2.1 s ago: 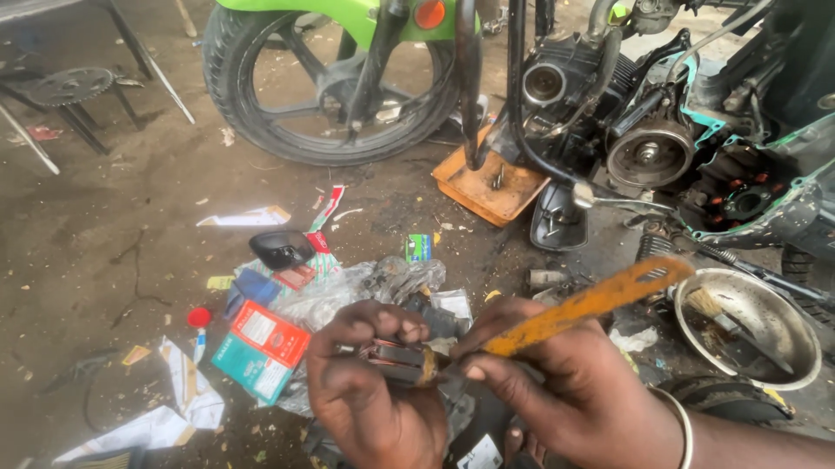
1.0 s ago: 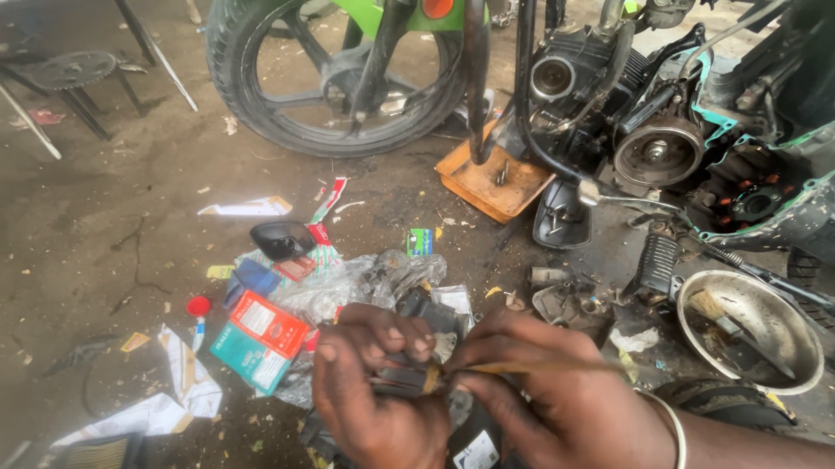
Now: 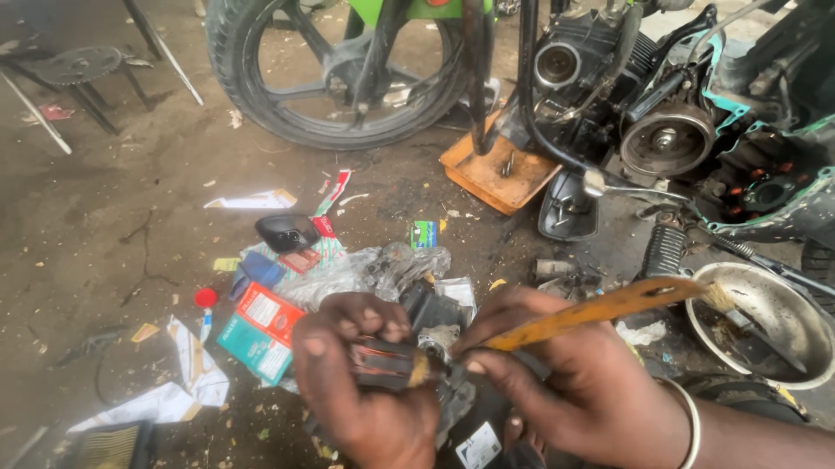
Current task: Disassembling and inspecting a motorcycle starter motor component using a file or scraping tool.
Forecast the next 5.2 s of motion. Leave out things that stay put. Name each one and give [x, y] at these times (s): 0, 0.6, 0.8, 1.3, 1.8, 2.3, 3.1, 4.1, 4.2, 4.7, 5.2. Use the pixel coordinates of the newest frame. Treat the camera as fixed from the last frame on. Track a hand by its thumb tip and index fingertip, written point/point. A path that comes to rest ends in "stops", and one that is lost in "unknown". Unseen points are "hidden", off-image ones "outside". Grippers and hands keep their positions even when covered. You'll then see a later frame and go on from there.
starter motor armature: [394, 363] [394, 374] [394, 375] [377, 384] [393, 375] [395, 379] [389, 374] [404, 391] [405, 390] [358, 391] [376, 412]
orange hacksaw blade: [584, 313] [582, 347] [531, 368] [608, 307] [592, 351] [580, 386] [601, 299] [578, 342] [569, 338] [505, 358] [573, 303]
left hand: [305, 346]/[344, 351] [324, 344]/[353, 349] [327, 346]/[355, 352] [288, 358]/[328, 362] [305, 344]/[348, 351] [316, 342]/[352, 354] [264, 351]/[329, 353] [286, 379]/[357, 375] [286, 377]/[357, 375] [213, 382]/[307, 386] [223, 426]/[329, 396]
right hand: [479, 370]/[468, 357] [467, 379]/[457, 365] [465, 386]/[458, 368] [487, 353]/[480, 345] [472, 381]/[463, 368] [465, 396]/[452, 371] [487, 360]/[473, 350] [467, 395]/[458, 380] [466, 396]/[458, 380] [464, 406]/[463, 392] [467, 391]/[455, 392]

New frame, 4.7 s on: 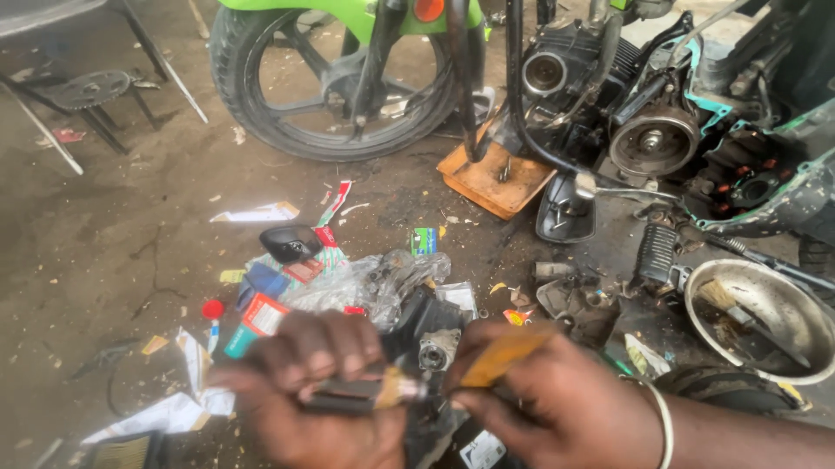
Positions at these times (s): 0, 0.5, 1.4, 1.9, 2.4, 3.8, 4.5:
starter motor armature: [359, 393] [376, 413] [378, 422] [293, 436] [318, 453] outside outside
orange hacksaw blade: [498, 358] [558, 303] [550, 336] [473, 384] [546, 311] [523, 451] [548, 356]
left hand: [221, 386]/[310, 389] [231, 428]/[330, 398] [240, 421]/[332, 406] [112, 449]/[221, 437] outside/[270, 420] [216, 466]/[250, 427] outside/[206, 441]
right hand: [460, 406]/[459, 392] [460, 389]/[450, 391] [446, 415]/[439, 404] [442, 432]/[438, 412] [440, 415]/[428, 419] [413, 464]/[412, 447] [421, 463]/[411, 450]

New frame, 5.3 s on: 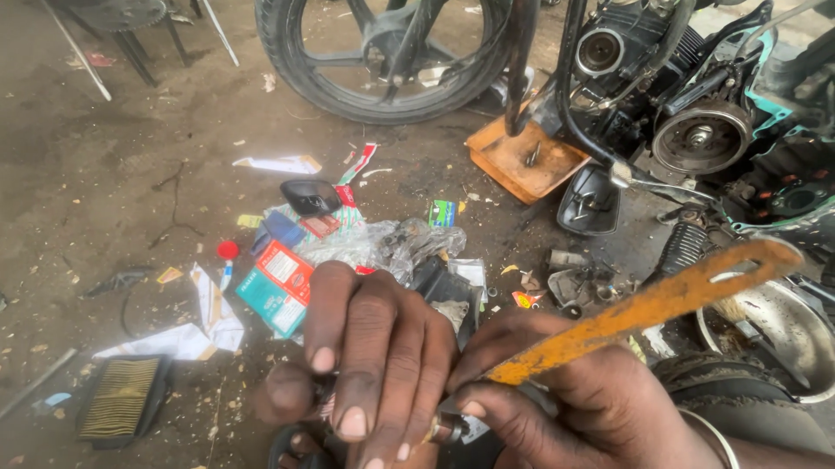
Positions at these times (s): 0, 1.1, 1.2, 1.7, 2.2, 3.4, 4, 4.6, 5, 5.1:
starter motor armature: [415, 422] [399, 277] [418, 272] [432, 345] [408, 325] [441, 318] stops
orange hacksaw blade: [633, 314] [728, 184] [741, 148] [557, 334] [521, 346] stops
silver starter motor end housing: [451, 317] [451, 317] [451, 317] [451, 317] [442, 302] [479, 318] [439, 361] [443, 360] [444, 368] [444, 368]
left hand: [297, 390]/[321, 362] [330, 250]/[368, 238] [381, 254]/[398, 246] [416, 320]/[417, 335] [402, 312]/[388, 327] [415, 296]/[417, 301] [436, 328]/[444, 349] [429, 323]/[425, 329] [334, 305]/[327, 284] [323, 307]/[311, 274]
right hand: [486, 411]/[474, 391] [575, 273]/[563, 259] [596, 252]/[583, 243] [568, 368]/[580, 371] [466, 337]/[434, 297] [474, 347]/[488, 294] [438, 385]/[452, 329] [459, 377]/[459, 341] [463, 384]/[457, 345] [464, 386]/[458, 348]

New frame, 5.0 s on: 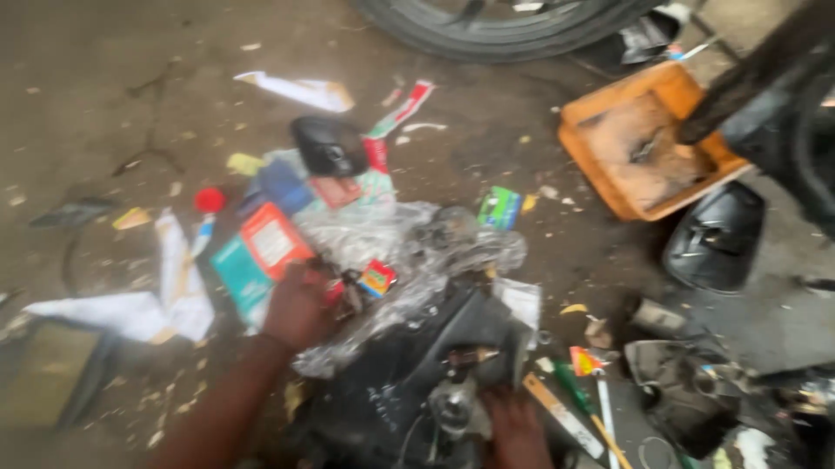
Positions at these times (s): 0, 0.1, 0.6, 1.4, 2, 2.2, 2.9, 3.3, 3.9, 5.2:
orange hacksaw blade: [564, 416] [564, 416] [564, 416] [564, 416] [557, 379] [605, 374] hidden hidden hidden hidden
small white parts packet: outside outside outside outside [458, 400] [456, 375] [491, 457] [478, 454] outside outside
left hand: [341, 305]/[337, 275] [327, 303]/[319, 254] [279, 304]/[270, 277] [467, 465]/[472, 408] [467, 399]/[479, 383] [466, 391]/[479, 362] outside/[494, 417] outside/[451, 397] outside outside
right hand: [481, 436]/[486, 387] [482, 440]/[487, 390] [495, 440]/[511, 391] outside [562, 412]/[563, 391] [612, 398]/[611, 384] unknown

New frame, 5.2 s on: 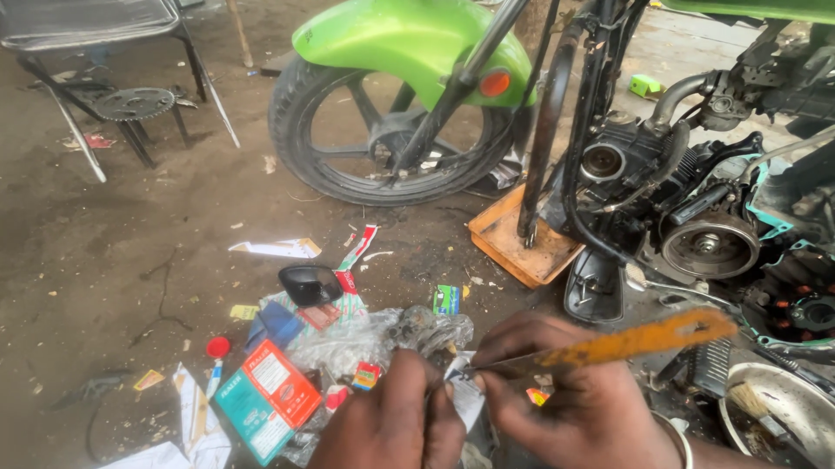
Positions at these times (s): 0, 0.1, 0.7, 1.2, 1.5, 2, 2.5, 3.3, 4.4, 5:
orange hacksaw blade: [607, 348] [618, 355] [608, 373] [559, 338] [632, 319] [612, 301] [639, 318] [590, 357] hidden [483, 301]
small white parts packet: [465, 393] [466, 396] [465, 398] [454, 388] [433, 383] [448, 389] [450, 382] [462, 405] hidden hidden
left hand: [445, 394]/[427, 389] [445, 394]/[429, 389] [452, 393]/[436, 388] [433, 387]/[415, 384] [405, 361]/[389, 358] [419, 363]/[429, 321] [428, 369]/[411, 323] [441, 367]/[431, 370] [453, 374]/[432, 367] [446, 346]/[436, 347]
right hand: [484, 393]/[484, 367] [484, 389]/[484, 363] [477, 384]/[484, 358] [486, 381]/[495, 362] [521, 366]/[519, 351] [507, 352]/[496, 325] [512, 351]/[503, 321] [476, 385]/[485, 363] unknown

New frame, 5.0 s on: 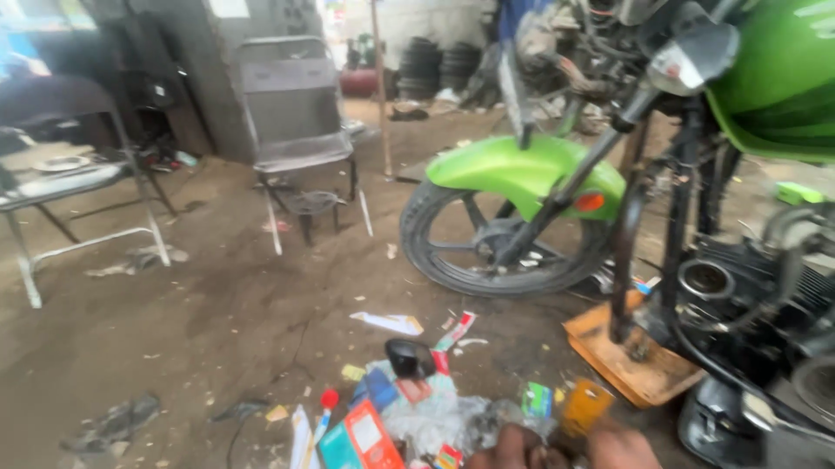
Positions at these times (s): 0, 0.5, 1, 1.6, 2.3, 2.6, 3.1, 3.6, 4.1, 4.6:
orange hacksaw blade: [583, 410] [628, 400] [660, 410] outside outside outside outside outside outside outside
small white parts packet: hidden outside outside outside outside outside outside outside [500, 432] [560, 451]
left hand: [538, 444]/[528, 443] [543, 449]/[536, 439] [544, 444]/[535, 434] [552, 450]/[539, 444] [548, 450]/[535, 444] [543, 441]/[529, 436] [546, 445]/[534, 444] [554, 446]/[548, 462] [498, 395]/[502, 411] [535, 415]/[550, 436]
right hand: [608, 440]/[603, 426] [571, 467]/[580, 457] [585, 462]/[583, 459] [594, 468]/[583, 444] outside outside outside outside outside outside/[563, 425]

